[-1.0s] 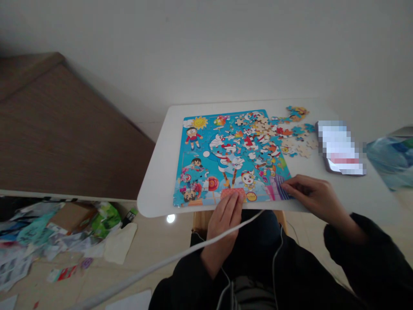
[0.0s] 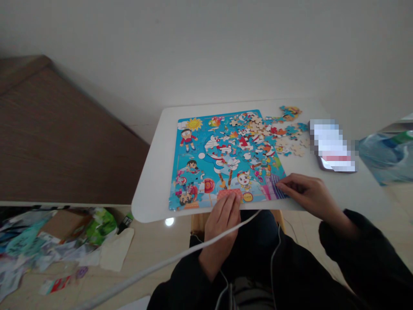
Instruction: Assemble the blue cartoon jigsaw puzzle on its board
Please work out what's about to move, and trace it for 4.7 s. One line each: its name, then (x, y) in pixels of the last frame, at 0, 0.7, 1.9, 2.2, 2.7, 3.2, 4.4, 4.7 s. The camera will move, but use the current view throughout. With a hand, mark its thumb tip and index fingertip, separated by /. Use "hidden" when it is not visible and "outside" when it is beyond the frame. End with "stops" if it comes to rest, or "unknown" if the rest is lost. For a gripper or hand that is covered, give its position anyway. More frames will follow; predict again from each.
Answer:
left hand: (235, 213)/(242, 196) (232, 205)/(239, 194) (234, 201)/(239, 194) stops
right hand: (278, 186)/(279, 190) (280, 187)/(277, 189) (283, 114)/(280, 110) (274, 123)/(271, 115) (285, 109)/(286, 112) (293, 157)/(306, 161) (279, 152)/(280, 148) (278, 151)/(279, 147)

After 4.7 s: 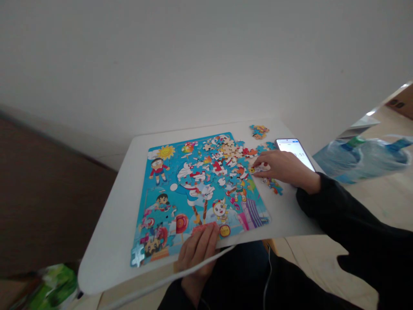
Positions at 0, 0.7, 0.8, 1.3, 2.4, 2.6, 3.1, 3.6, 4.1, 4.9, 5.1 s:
orange and light blue puzzle piece: hidden hidden hidden hidden (211, 145) (210, 145) (191, 198) (196, 215) (197, 206) (198, 203) (194, 211)
right hand: (253, 173)/(254, 167) (243, 164)/(241, 161) (231, 156)/(229, 156) (208, 150)/(208, 151) (212, 150)/(209, 149) (215, 151)/(209, 147) (191, 199)/(191, 194) (196, 216)/(202, 215) (197, 207)/(201, 207) (198, 212)/(194, 207) (196, 213)/(192, 211)

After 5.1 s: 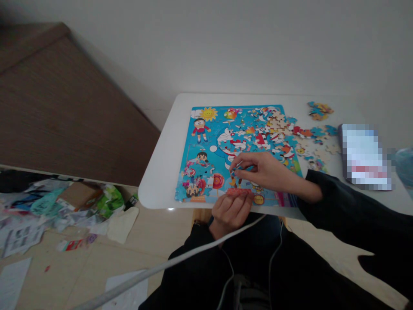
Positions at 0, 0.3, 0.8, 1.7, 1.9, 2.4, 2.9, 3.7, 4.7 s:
orange and light blue puzzle piece: (234, 171) (233, 171) (233, 173) (237, 171) (230, 182) (231, 182) (230, 182) (230, 183) (233, 180)
right hand: (235, 174)/(231, 171) (233, 172)/(232, 171) (232, 176)/(232, 175) (241, 169)/(238, 166) (233, 182)/(229, 182) (229, 182)/(229, 182) (232, 183)/(229, 183) (235, 178)/(235, 184) (279, 116)/(274, 115)

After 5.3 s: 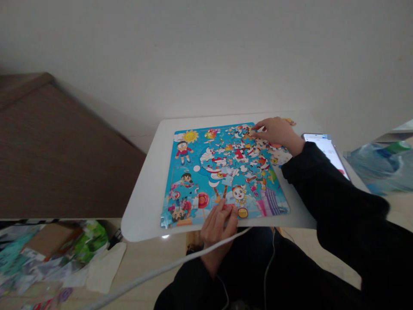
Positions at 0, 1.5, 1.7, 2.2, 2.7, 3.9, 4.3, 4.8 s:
blue and yellow puzzle piece: hidden hidden hidden hidden hidden (253, 127) (291, 116) hidden
right hand: (251, 133)/(253, 131) (258, 143)/(256, 139) (256, 139)/(255, 137) (256, 137)/(252, 134) (258, 142)/(253, 139) (252, 132)/(252, 124) (289, 119)/(288, 117) (271, 143)/(263, 136)

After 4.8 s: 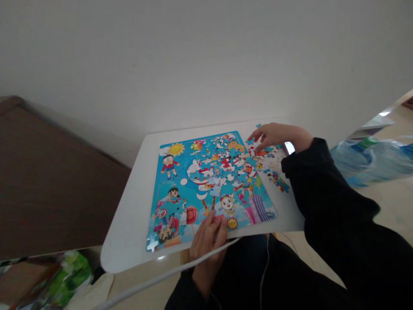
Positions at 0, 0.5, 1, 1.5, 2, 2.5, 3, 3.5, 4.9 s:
turquoise puzzle piece: hidden hidden hidden hidden hidden (237, 157) (247, 149) (248, 144) (247, 144)
left hand: (223, 228)/(226, 222) (222, 228)/(226, 222) (223, 229)/(226, 223) (221, 229)/(226, 222) (223, 229)/(226, 221) (223, 227)/(228, 222) (224, 226)/(228, 222) (224, 227)/(227, 222) (224, 226)/(229, 212)
right hand: (256, 150)/(248, 143) (246, 158)/(246, 153) (243, 151)/(242, 150) (246, 157)/(245, 153) (239, 169)/(236, 159) (239, 163)/(238, 154) (246, 154)/(250, 146) (252, 147)/(250, 146) (228, 201)/(222, 197)

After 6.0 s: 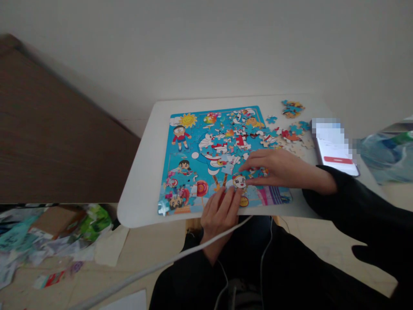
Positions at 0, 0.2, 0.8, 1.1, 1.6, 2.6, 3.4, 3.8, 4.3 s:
right hand: (247, 181)/(241, 173) (242, 188)/(236, 185) (240, 185)/(239, 185) (243, 176)/(240, 177) (257, 182)/(250, 174) (245, 181)/(247, 182) (263, 146)/(261, 146) (280, 138)/(279, 138) (280, 138)/(277, 139)

